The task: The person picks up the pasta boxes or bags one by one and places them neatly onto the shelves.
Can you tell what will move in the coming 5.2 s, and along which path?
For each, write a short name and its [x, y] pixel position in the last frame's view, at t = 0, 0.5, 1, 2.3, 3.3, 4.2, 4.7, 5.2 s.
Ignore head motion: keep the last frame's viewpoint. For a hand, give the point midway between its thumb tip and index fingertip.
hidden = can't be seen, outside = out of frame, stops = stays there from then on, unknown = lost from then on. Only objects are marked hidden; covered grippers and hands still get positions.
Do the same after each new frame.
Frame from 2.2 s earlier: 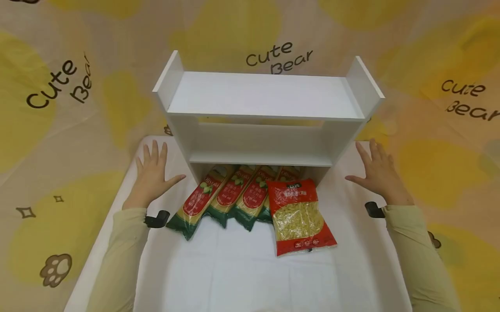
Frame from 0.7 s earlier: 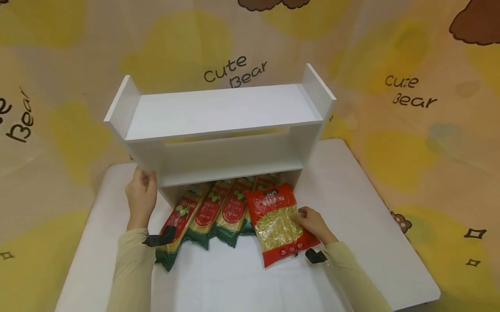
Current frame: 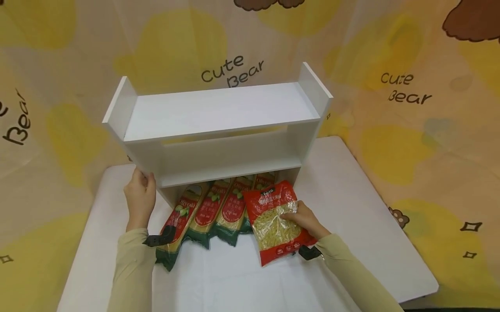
red bag of fusilli pasta: [277, 224] [276, 223] [276, 222] [272, 224] [258, 215] [245, 205] [239, 180] [221, 144]
right hand: [284, 212] [281, 213] [281, 213] [278, 213] [268, 200] [262, 186] [262, 157] [240, 119]

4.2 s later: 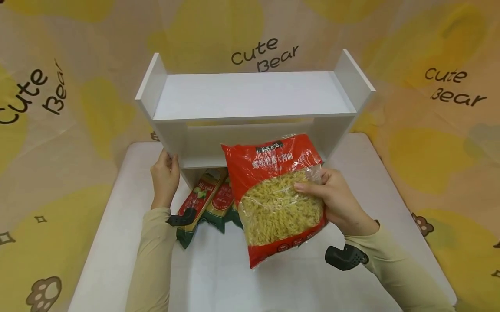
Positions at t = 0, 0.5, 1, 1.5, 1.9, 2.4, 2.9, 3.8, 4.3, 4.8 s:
red bag of fusilli pasta: [276, 201] [275, 176] [260, 136] [245, 103] [229, 102] [211, 100] [201, 95] stops
right hand: [291, 182] [297, 153] [277, 111] [257, 83] [242, 78] [227, 72] [215, 74] [228, 85] [250, 92] [272, 110]

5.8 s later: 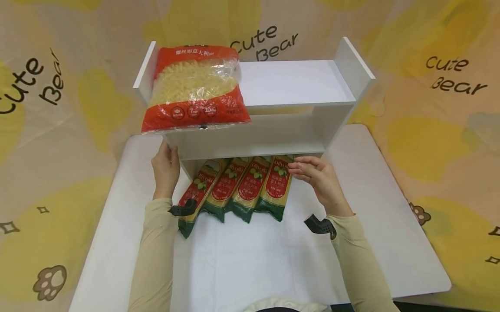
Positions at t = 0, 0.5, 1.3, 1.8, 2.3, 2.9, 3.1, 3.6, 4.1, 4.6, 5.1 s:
green Olivoila spaghetti pack: [277, 183] [277, 183] [277, 183] [276, 183] [275, 183] [275, 187] [276, 188] [276, 193] [275, 199] [276, 212] [286, 225]
right hand: [294, 162] [297, 179] [289, 187] [283, 188] [280, 188] [276, 189] [276, 189] [274, 195] [273, 196] [275, 204] [284, 214]

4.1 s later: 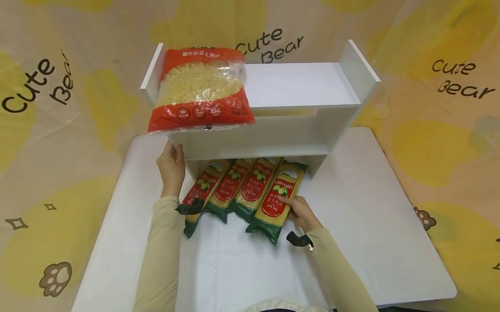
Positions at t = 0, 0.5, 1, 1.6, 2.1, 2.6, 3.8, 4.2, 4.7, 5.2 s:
green Olivoila spaghetti pack: [278, 200] [280, 214] [290, 225] [306, 224] [313, 190] [297, 152] [282, 116] [280, 115] [281, 110] [279, 105]
right hand: [276, 197] [278, 206] [287, 215] [302, 220] [311, 188] [292, 145] [284, 106] [285, 105] [292, 122] [292, 119]

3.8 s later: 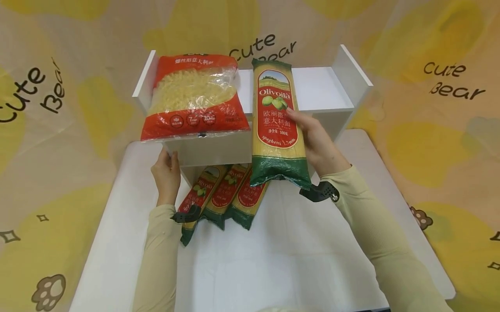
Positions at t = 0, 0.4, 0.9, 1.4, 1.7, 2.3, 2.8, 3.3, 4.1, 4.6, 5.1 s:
green Olivoila spaghetti pack: [277, 120] [275, 119] [276, 115] [273, 109] [270, 103] stops
right hand: [278, 110] [279, 109] [287, 127] [286, 124] [282, 117] [291, 122] [297, 142] [287, 166] [270, 193] [264, 198] [260, 199]

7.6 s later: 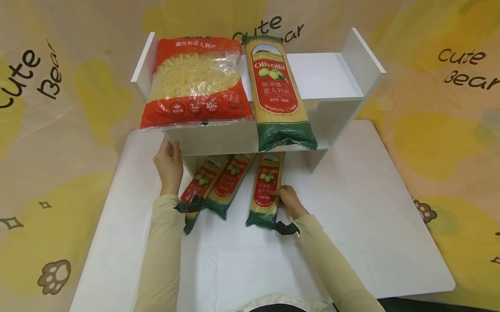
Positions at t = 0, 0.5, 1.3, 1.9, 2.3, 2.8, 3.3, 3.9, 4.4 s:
green Olivoila spaghetti pack: [266, 189] [268, 191] [274, 203] [287, 216] [301, 223] [326, 227] [342, 208] [340, 182] [337, 163]
right hand: [269, 191] [267, 189] [272, 201] [283, 213] [294, 221] [321, 225] [338, 215] [337, 193] [335, 167]

